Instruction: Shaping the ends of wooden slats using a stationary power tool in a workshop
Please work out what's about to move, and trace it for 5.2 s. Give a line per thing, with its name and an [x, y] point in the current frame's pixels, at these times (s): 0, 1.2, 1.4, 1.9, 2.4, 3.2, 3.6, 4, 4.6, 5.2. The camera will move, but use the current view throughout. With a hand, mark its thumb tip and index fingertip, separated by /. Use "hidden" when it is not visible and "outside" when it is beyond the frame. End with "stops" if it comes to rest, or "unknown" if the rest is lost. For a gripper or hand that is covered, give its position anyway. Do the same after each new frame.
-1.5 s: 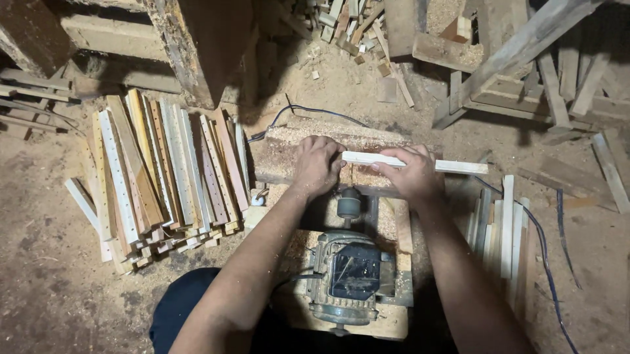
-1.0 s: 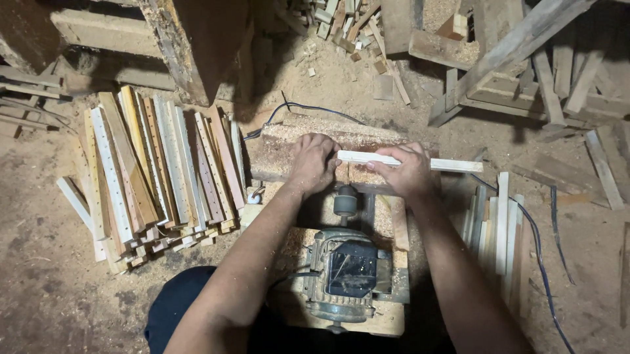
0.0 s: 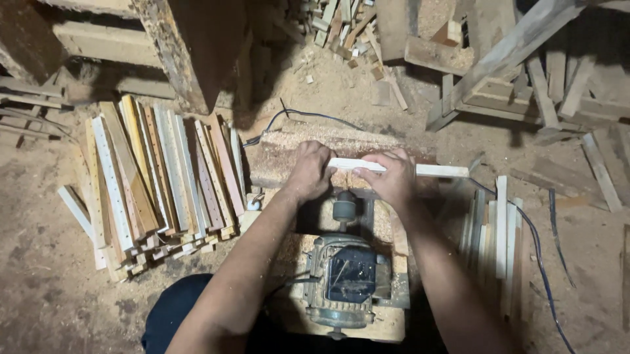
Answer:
pale wooden slat with drilled holes: [398, 168] [381, 162] [373, 162] [372, 163] [360, 161] [350, 160] [347, 160] [346, 164] [335, 159] [334, 161]
right hand: [358, 171]/[364, 160] [373, 169]/[385, 153] [370, 170]/[380, 158] stops

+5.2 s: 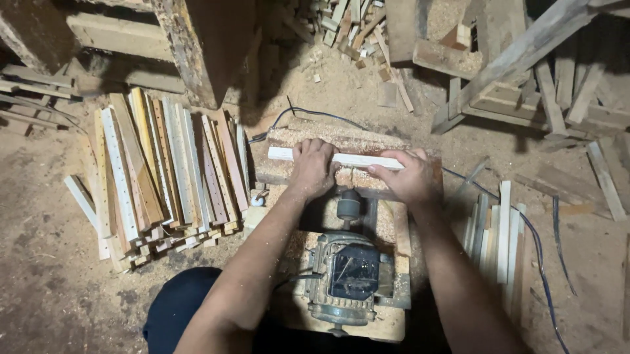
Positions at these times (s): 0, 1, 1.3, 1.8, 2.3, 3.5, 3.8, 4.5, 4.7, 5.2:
pale wooden slat with drilled holes: [340, 159] [325, 156] [318, 156] [317, 158] [306, 155] [293, 155] [293, 156] [373, 160] [392, 160] [411, 161]
right hand: [372, 172]/[383, 157] [371, 169]/[381, 155] [365, 169]/[372, 158] [364, 172]/[371, 162] [365, 169]/[371, 157] [361, 169]/[363, 157] [359, 170]/[363, 159] [368, 167]/[372, 154] [379, 168]/[385, 153] [371, 166]/[385, 154]

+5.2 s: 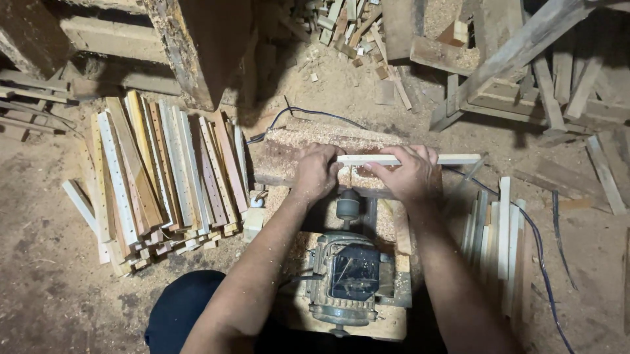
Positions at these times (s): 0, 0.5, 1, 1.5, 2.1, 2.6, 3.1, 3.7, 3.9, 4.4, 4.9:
pale wooden slat with drilled holes: [408, 159] [410, 159] [411, 162] [403, 161] [397, 162] [392, 163] [391, 164] [382, 162] [380, 162] [380, 163] [375, 162]

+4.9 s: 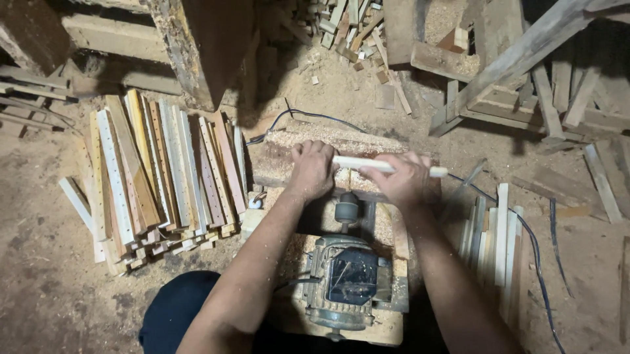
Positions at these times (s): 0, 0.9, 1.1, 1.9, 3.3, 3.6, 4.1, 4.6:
pale wooden slat with drilled holes: [375, 165] [364, 165] [357, 160] [349, 163] [336, 159] [328, 157] [326, 160] [320, 156]

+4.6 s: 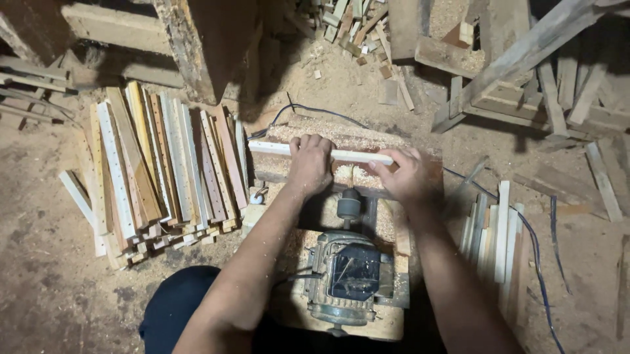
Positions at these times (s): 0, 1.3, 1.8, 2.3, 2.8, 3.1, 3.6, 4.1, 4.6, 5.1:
pale wooden slat with drilled holes: [321, 153] [305, 154] [301, 154] [294, 152] [290, 155] [309, 150] [292, 122] [63, 144] [84, 160] [120, 189]
left hand: [333, 161]/[331, 154] [338, 164]/[336, 156] [335, 165]/[333, 157] [338, 163]/[334, 157] [335, 167]/[332, 159] [311, 161]/[307, 149] [251, 173]/[244, 155] [108, 196]/[102, 192] [139, 182]/[120, 172] [447, 191]/[442, 178]
right hand: [374, 166]/[381, 159] [364, 166]/[368, 160] [370, 167]/[373, 158] [363, 166]/[364, 158] [361, 170]/[363, 161] [386, 136]/[385, 137] [343, 93]/[342, 102] [115, 192]/[107, 177] [145, 192]/[146, 176] [465, 182]/[468, 173]

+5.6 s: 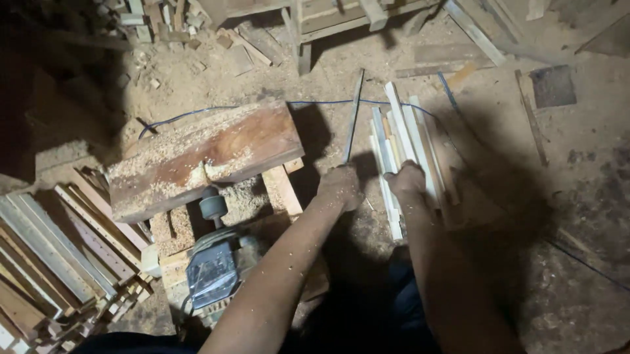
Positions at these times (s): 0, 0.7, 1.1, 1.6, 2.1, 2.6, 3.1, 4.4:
thin pale wooden slat: [407, 172] [388, 132] [303, 106] [392, 151] [359, 174] stops
white wooden slat: [403, 133] [403, 133] [403, 133] [403, 133] [405, 132] [388, 107] [247, 132] [252, 134]
left hand: [356, 190]/[351, 183] [341, 162]/[336, 155] [187, 175]/[187, 158] [335, 145]/[336, 138] [378, 185]/[374, 173] [353, 156]/[346, 140] [166, 167]/[174, 160] [190, 171]/[186, 161]
right hand: [386, 173]/[400, 169] [393, 110]/[398, 107] [309, 93]/[314, 100] [377, 139]/[387, 147] [409, 161]/[415, 154] [368, 127]/[372, 130] [227, 156]/[237, 155] [208, 162]/[212, 146]

